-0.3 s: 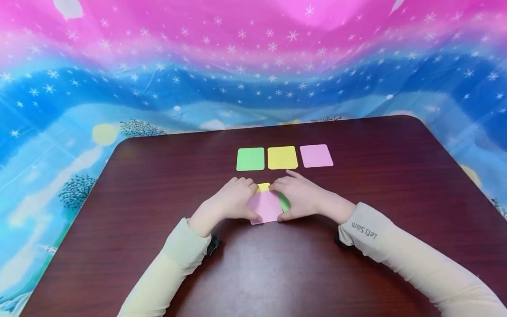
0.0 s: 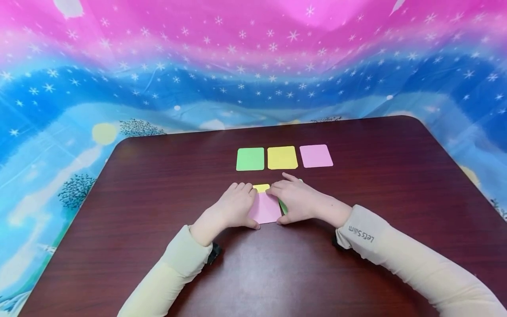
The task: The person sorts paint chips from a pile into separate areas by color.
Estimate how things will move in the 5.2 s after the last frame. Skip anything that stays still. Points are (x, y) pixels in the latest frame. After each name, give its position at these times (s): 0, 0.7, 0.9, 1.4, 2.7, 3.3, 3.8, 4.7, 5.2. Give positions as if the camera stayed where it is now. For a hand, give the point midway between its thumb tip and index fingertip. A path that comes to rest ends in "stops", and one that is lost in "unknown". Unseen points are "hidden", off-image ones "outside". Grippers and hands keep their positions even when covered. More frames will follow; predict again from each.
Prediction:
pink paint chip: (266, 207) (266, 208) (266, 208) (265, 207) (307, 171) (316, 156) stops
left hand: (258, 212) (260, 213) (261, 212) (259, 211) (300, 176) (309, 161) (312, 162) (294, 170) (284, 194)
right hand: (275, 207) (274, 207) (274, 207) (272, 206) (315, 170) (323, 157) (325, 156) (320, 170) (308, 195)

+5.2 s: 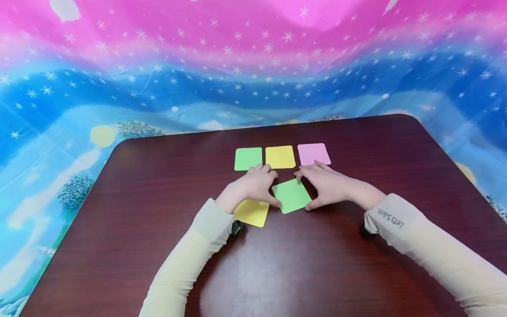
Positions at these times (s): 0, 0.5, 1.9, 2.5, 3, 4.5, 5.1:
green paint chip: (292, 195) (292, 196) (260, 166) (249, 159) (248, 158) (244, 158) (244, 158)
left hand: (282, 193) (285, 205) (255, 168) (246, 160) (244, 161) (245, 208) (252, 206)
right hand: (305, 194) (304, 197) (267, 166) (257, 159) (256, 160) (266, 208) (274, 207)

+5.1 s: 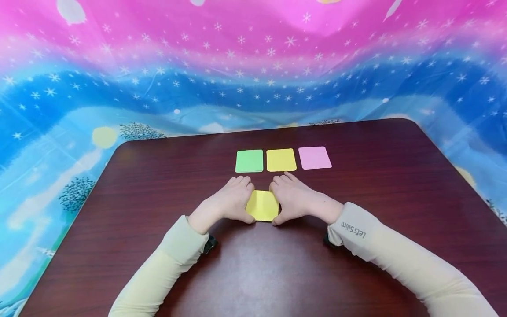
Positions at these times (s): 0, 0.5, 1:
yellow paint chip: (262, 206) (277, 182) (282, 162)
left hand: (254, 208) (268, 184) (273, 166)
right hand: (275, 209) (289, 183) (292, 163)

